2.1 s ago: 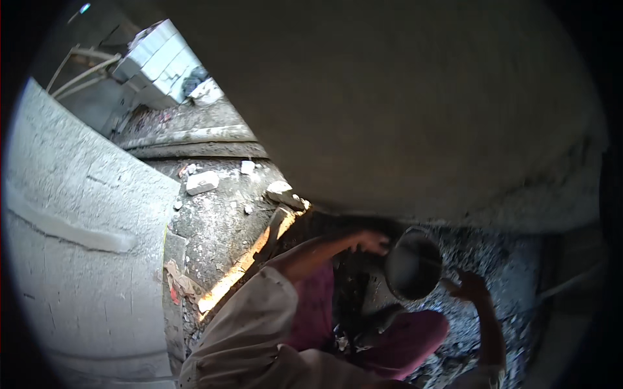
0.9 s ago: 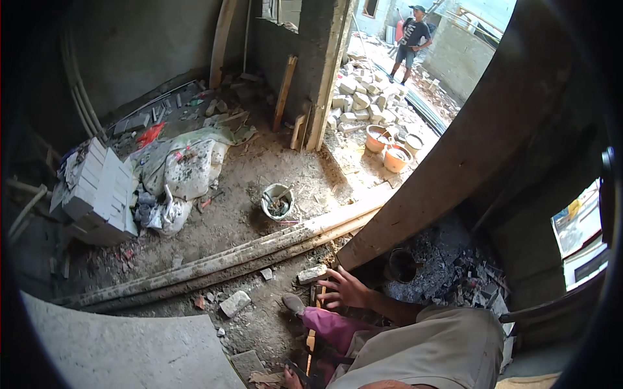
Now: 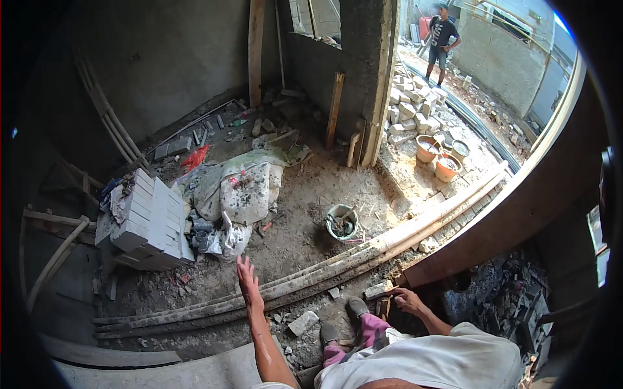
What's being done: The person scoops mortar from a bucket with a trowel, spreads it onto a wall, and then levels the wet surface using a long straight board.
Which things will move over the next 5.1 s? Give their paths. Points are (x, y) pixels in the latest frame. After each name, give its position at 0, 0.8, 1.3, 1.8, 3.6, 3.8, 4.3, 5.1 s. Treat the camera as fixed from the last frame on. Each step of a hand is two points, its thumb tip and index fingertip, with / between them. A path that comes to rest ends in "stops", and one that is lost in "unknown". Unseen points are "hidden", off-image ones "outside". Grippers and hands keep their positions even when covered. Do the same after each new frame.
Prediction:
left hand: (244, 273)/(244, 262) (354, 282)/(357, 275) (301, 357)/(290, 340) (343, 304)/(347, 289) (417, 290)/(413, 273) (408, 328)/(401, 309) (427, 299)/(413, 293) (450, 272)/(432, 275)
right hand: (396, 300)/(396, 292) (409, 357)/(411, 350) outside/(433, 388) outside outside outside (464, 353)/(467, 348) (476, 276)/(475, 271)

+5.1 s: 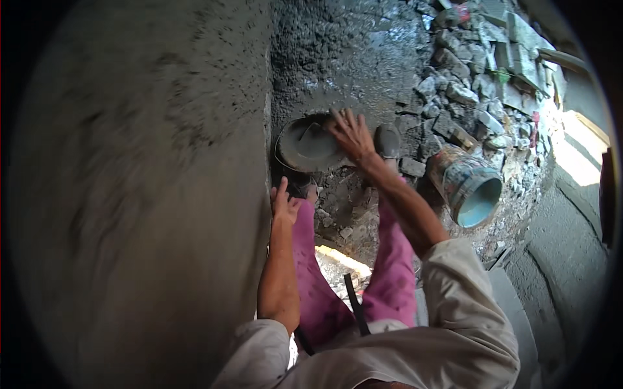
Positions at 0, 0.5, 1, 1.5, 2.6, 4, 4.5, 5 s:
black mortar bucket: (311, 144) (312, 139) (326, 138) (444, 198) (324, 45) outside (310, 5) outside
pointed trowel with wooden handle: (316, 127) (322, 126) (380, 119) (437, 193) outside hidden hidden outside
left hand: (282, 179)/(273, 189) (308, 159)/(307, 161) (312, 173)/(298, 171) (361, 255)/(334, 225) (313, 126)/(304, 130) outside (282, 66)/(282, 72) outside
right hand: (339, 134)/(328, 124) (344, 129)/(343, 126) (406, 143)/(406, 135) (471, 221)/(465, 199) outside unknown

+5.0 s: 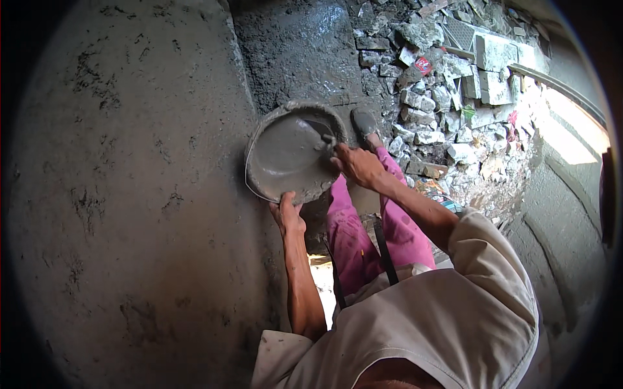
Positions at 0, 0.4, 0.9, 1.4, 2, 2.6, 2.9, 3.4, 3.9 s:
black mortar bucket: (296, 154) (295, 126) (308, 188) (306, 176) (291, 122) (316, 195) (313, 188) (289, 141) (304, 212)
pointed trowel with wooden handle: (324, 138) (355, 117) (252, 36) (340, 143) (349, 69) (76, 186) (347, 161) (351, 152) outside
left hand: (292, 194)/(277, 190) (292, 165)/(276, 161) (307, 224)/(300, 220) (308, 213)/(298, 208) (294, 158)/(287, 156) (316, 230)/(311, 226) (316, 229)/(308, 221) (291, 197)/(279, 188) (311, 247)/(304, 240)
right hand: (340, 161)/(344, 148) (385, 147)/(378, 146) (234, 81)/(250, 70) (362, 171)/(367, 160) (374, 107)/(367, 103) (150, 289)/(129, 232) (377, 194)/(376, 173) (398, 189)/(391, 195) (276, 55)/(295, 52)

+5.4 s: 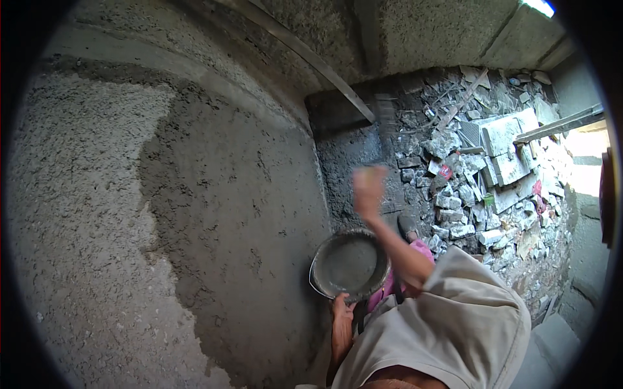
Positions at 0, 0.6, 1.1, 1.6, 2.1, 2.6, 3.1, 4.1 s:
black mortar bucket: (349, 266) (348, 263) (345, 250) (344, 283) (343, 266) (347, 254) (353, 284) (374, 272)
pointed trowel with wooden handle: (381, 138) (374, 255) (367, 251) (306, 187) (362, 257) (374, 254) (368, 174) (410, 253)
left hand: (347, 295)/(342, 290) (345, 292)/(335, 287) (340, 280)/(333, 274) (342, 309)/(336, 303) (339, 295)/(330, 290) (342, 283)/(335, 276) (350, 309)/(341, 305) (368, 303)/(354, 297)
right hand: (343, 180)/(355, 172) (387, 267)/(389, 258) (390, 267)/(389, 270) (300, 215)/(309, 211) (375, 281)/(374, 269) (396, 271)/(396, 274) (345, 206)/(352, 199) (427, 271)/(430, 262)

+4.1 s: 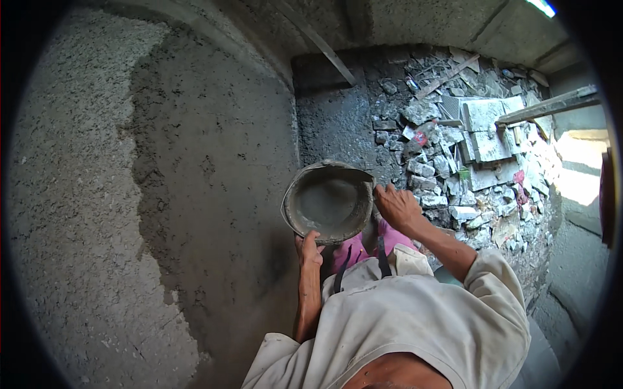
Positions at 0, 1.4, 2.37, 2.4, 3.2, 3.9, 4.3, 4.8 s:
black mortar bucket: (328, 202) (310, 264) (323, 225) (323, 224) (313, 272) (328, 241) (330, 241) (310, 285)
pointed trowel with wooden handle: (362, 179) (288, 140) (340, 221) (342, 219) (184, 221) (344, 235) (381, 197) (221, 225)
left hand: (317, 232)/(305, 226) (306, 284)/(295, 280) (308, 252)/(296, 242) (310, 252)/(298, 242) (308, 296)/(299, 291) (319, 270)/(302, 260) (326, 268)/(321, 263) (304, 310)/(294, 302)
right hand: (378, 202)/(383, 193) (275, 170)/(280, 170) (361, 235)/(364, 237) (365, 234)/(367, 238) (191, 273)/(197, 252) (361, 241)/(367, 241) (395, 231)/(393, 227) (221, 274)/(230, 257)

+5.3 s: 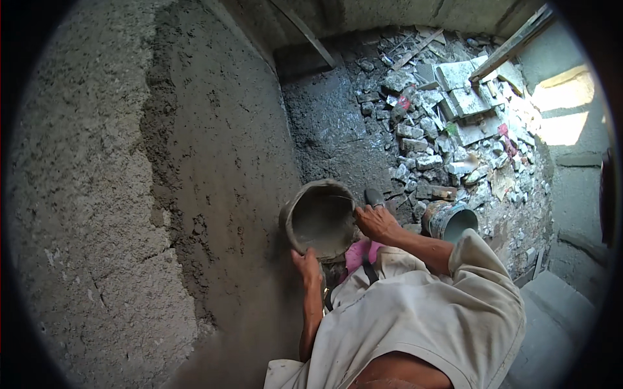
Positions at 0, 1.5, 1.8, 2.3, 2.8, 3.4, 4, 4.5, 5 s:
black mortar bucket: (319, 219) (325, 234) (327, 238) (326, 243) (325, 263) (320, 237) (330, 238) (335, 276) (329, 283)
pointed trowel with wooden handle: (346, 202) (349, 222) (345, 238) (382, 194) (227, 229) (343, 228) (356, 224) (349, 255) (342, 285)
left hand: (311, 251)/(295, 243) (313, 264)/(297, 254) (314, 262)/(300, 248) (319, 268)/(307, 260) (316, 286)/(303, 281) (310, 262)/(296, 248) (322, 264)/(307, 255) (327, 301)/(313, 292) (319, 306)/(309, 297)
right hand: (360, 221)/(360, 212) (365, 246)/(363, 236) (360, 247)/(366, 248) (393, 229)/(392, 229) (235, 278)/(245, 256) (358, 239)/(364, 236) (380, 244)/(384, 249) (342, 224)/(347, 220) (358, 299)/(359, 289)

